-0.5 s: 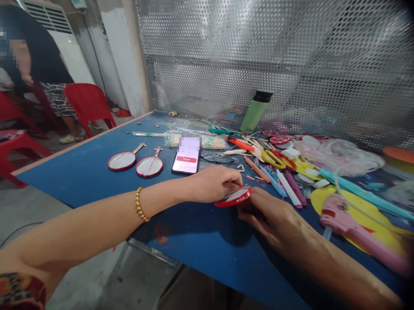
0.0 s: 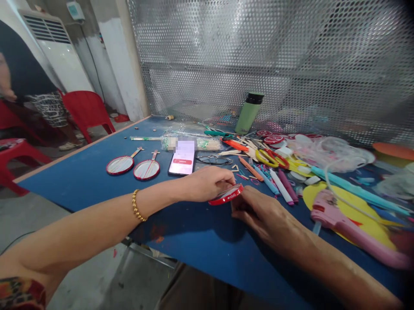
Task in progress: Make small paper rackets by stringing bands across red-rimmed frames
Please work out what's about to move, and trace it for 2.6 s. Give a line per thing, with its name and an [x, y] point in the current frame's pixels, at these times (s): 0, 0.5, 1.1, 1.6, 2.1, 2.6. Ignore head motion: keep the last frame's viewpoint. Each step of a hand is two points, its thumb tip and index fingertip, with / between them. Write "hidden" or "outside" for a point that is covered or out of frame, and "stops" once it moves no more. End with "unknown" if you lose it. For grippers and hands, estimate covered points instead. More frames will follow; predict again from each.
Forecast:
right hand: [239, 210]/[241, 216] [241, 206]/[237, 214] [239, 203]/[240, 208] [250, 217]/[246, 223] [283, 226]/[287, 237] [294, 200]/[292, 207]

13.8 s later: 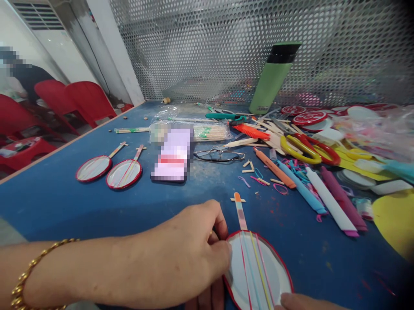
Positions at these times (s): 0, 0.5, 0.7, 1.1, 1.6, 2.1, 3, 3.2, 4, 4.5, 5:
red-rimmed paper racket with wooden handle: [257, 274] [255, 273] [255, 274] [251, 270] [253, 279] [252, 278] [252, 277] [251, 278] [255, 281] [253, 283] [252, 284]
left hand: [236, 259]/[232, 251] [230, 257]/[229, 244] [228, 253]/[228, 238] [224, 261]/[238, 254] [225, 263]/[221, 292] [227, 261]/[234, 291] [224, 259]/[215, 276] [221, 260]/[216, 270] [220, 259]/[218, 283] [221, 258]/[217, 275] [221, 261]/[213, 288]

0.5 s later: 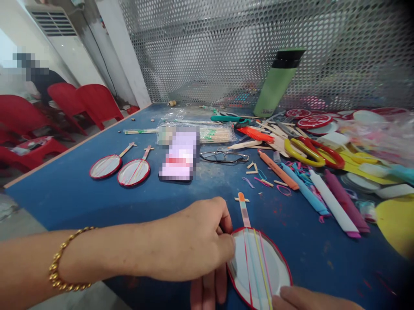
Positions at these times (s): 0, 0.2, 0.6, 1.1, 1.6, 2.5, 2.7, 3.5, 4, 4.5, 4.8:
red-rimmed paper racket with wooden handle: [258, 268] [258, 269] [254, 266] [256, 272] [255, 272] [255, 271] [254, 271] [258, 274] [256, 275] [255, 277] [257, 280]
left hand: [234, 253]/[233, 241] [233, 249]/[233, 235] [229, 256]/[242, 251] [229, 258]/[226, 283] [231, 256]/[238, 283] [228, 254]/[220, 269] [226, 254]/[221, 263] [225, 254]/[224, 274] [226, 253]/[222, 267] [226, 255]/[218, 278] [225, 256]/[217, 277]

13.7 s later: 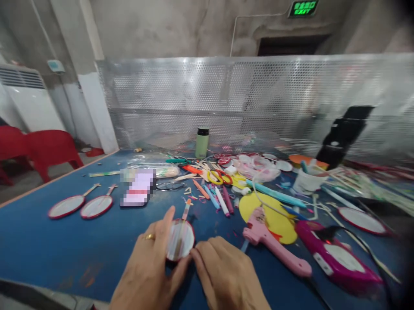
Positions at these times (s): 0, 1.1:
left hand: [181, 250]/[175, 212] [178, 249]/[165, 206]

